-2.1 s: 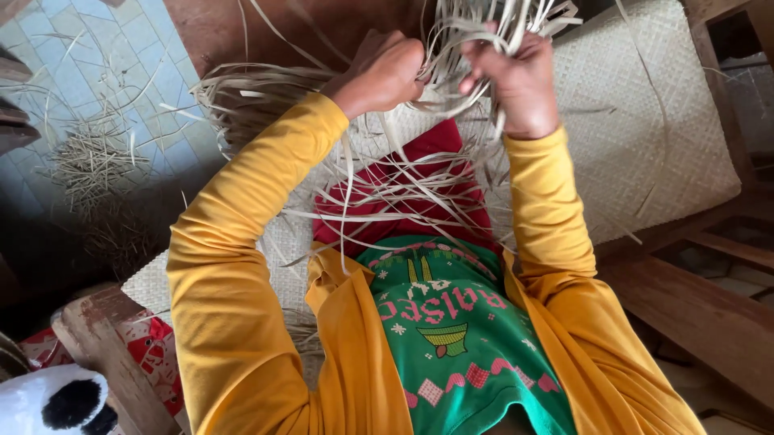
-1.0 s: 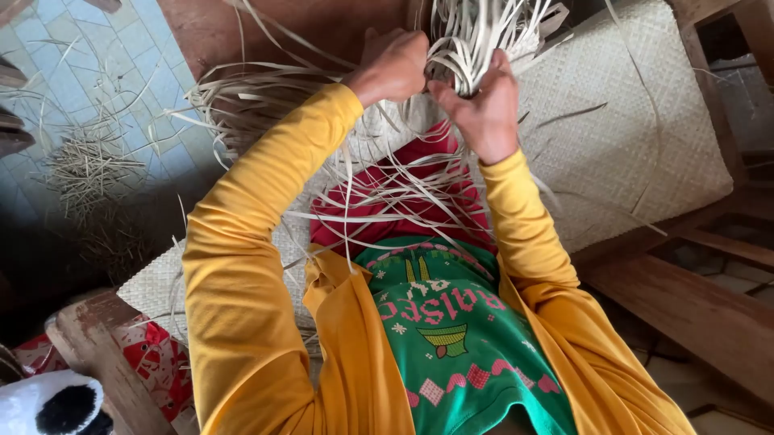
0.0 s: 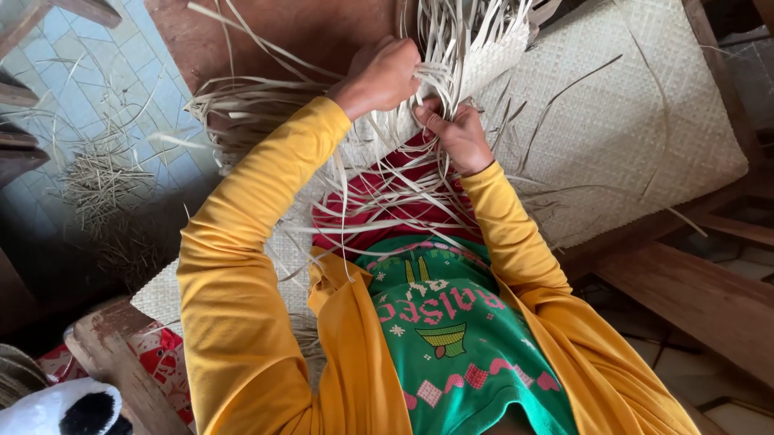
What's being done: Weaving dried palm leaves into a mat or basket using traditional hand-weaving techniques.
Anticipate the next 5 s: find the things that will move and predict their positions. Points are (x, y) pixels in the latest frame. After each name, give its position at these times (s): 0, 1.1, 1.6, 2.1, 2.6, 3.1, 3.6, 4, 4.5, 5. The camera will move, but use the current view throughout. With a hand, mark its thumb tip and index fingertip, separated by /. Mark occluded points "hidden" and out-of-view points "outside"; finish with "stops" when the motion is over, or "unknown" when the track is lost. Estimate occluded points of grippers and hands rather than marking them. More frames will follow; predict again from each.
partly woven palm leaf mat with loose strips: (411, 111) (414, 111) (417, 106) (417, 110) (431, 110) (430, 117) (430, 111) (419, 101) (406, 101) (413, 95)
left hand: (418, 83)/(411, 80) (427, 88)/(416, 78) (424, 96)/(421, 90) (430, 98)/(419, 86) (416, 85)/(428, 93) (472, 121)/(481, 102) (428, 89)/(443, 88) (443, 66)/(449, 65) (445, 88)/(461, 76) unknown
right hand: (418, 111)/(419, 111) (426, 110)/(425, 114) (540, 75)/(529, 75) (446, 116)/(482, 130) (463, 112)/(488, 145) (472, 129)/(487, 123) (626, 111)/(641, 125) (625, 115)/(636, 81) (450, 104)/(452, 95) (427, 157)/(429, 133)

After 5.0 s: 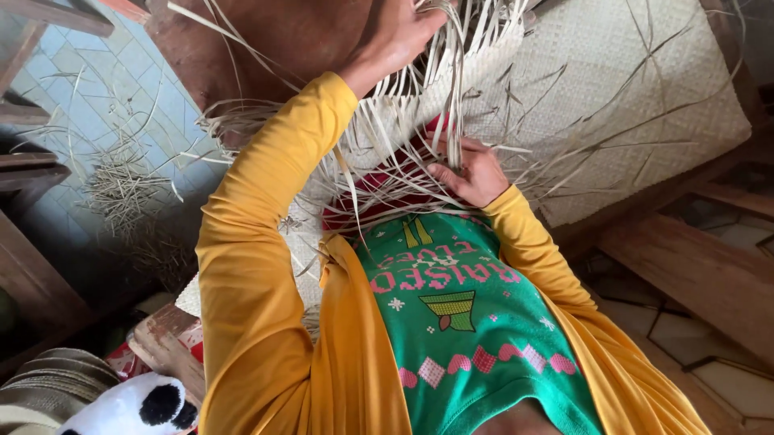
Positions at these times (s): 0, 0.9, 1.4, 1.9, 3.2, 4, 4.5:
partly woven palm leaf mat with loose strips: (414, 111) (425, 103) (419, 110) (415, 116) (376, 126) (344, 144) (393, 135)
right hand: (431, 169)/(431, 144) (561, 234)/(556, 221) (561, 116)/(558, 107) (432, 150)/(430, 137) (402, 98)/(400, 88) (384, 109)/(378, 84) (530, 79)/(495, 85)

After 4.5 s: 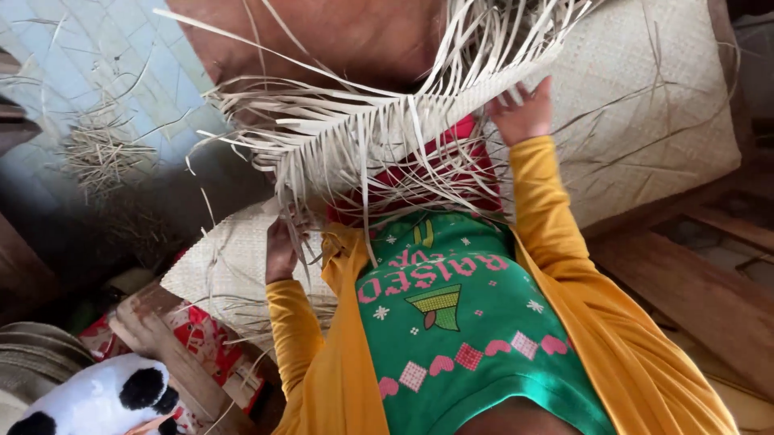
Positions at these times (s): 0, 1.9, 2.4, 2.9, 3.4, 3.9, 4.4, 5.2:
partly woven palm leaf mat with loose strips: (411, 121) (397, 135) (437, 125) (449, 104) (438, 117) (451, 119) (435, 118) (439, 113)
left hand: (285, 225)/(284, 209) (274, 210)/(257, 194) (404, 107)/(403, 103) (462, 59)/(458, 40) (472, 71)/(476, 33) (448, 88)/(459, 45) (370, 29)/(382, 7) (461, 78)/(452, 12)
right hand: (552, 79)/(514, 82) (462, 112)/(495, 61) (527, 86)/(541, 81) outside outside outside unknown

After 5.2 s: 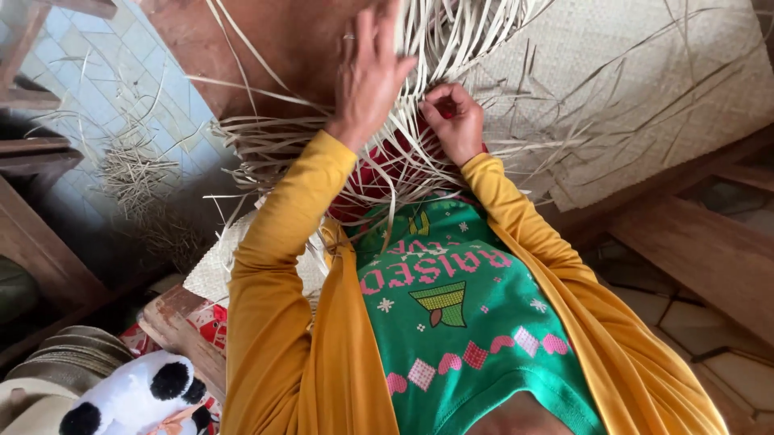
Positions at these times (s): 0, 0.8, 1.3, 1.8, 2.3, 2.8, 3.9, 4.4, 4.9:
left hand: (427, 75)/(402, 12) (418, 80)/(421, 80) (429, 101)/(422, 95) (426, 77)/(431, 71) (427, 64)/(432, 56) (419, 78)/(418, 79) unknown
right hand: (421, 103)/(429, 98) (416, 99)/(430, 94) (419, 99)/(430, 87) (427, 96)/(434, 81) (424, 95)/(426, 86) (430, 90)/(432, 87) (432, 105)/(431, 100) (444, 108)/(451, 100) (435, 110)/(434, 107)

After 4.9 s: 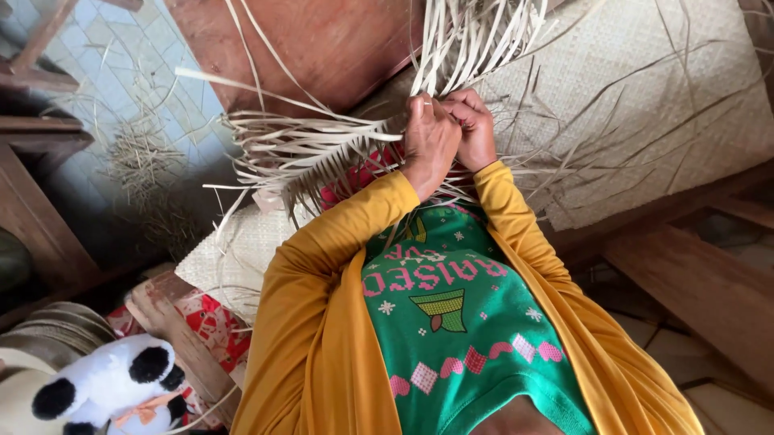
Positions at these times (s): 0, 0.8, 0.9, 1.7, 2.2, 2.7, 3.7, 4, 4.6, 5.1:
partly woven palm leaf mat with loose strips: (399, 127) (385, 120) (385, 123) (388, 129) (389, 120) (391, 117) (376, 132) (377, 130) (384, 130) (394, 120)
left hand: (439, 121)/(432, 120) (33, 127)/(26, 115) (26, 108)/(11, 82) (374, 117)/(379, 116) (364, 111)/(372, 111) (363, 112)/(368, 119) (377, 100)/(369, 106) (377, 101)/(370, 107) (384, 104)/(387, 113) (384, 110)/(384, 116)
right hand: (433, 112)/(432, 109) (421, 97)/(419, 97) (423, 100)/(425, 103) (402, 106)/(399, 108) (390, 94)/(385, 95) (380, 79)/(389, 76) (376, 120)/(378, 110) (405, 103)/(393, 113) (393, 122)/(395, 123) (410, 73)/(405, 76)

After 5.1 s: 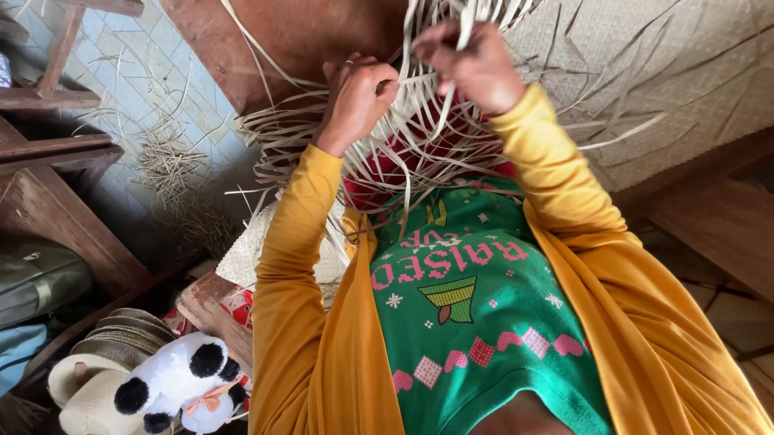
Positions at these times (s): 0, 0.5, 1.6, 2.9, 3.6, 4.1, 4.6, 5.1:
left hand: (394, 87)/(394, 94) (393, 80)/(394, 86) (403, 77)/(400, 94) (411, 76)/(391, 88) (413, 72)/(393, 83) (413, 81)/(391, 90) (416, 76)/(389, 87) (410, 69)/(401, 88)
right hand: (418, 45)/(413, 49) (409, 83)/(409, 81) (419, 94)/(411, 98) (409, 100)/(410, 96) (419, 99)/(413, 109) (426, 62)/(420, 67) (422, 62)/(424, 68) (436, 68)/(442, 60)

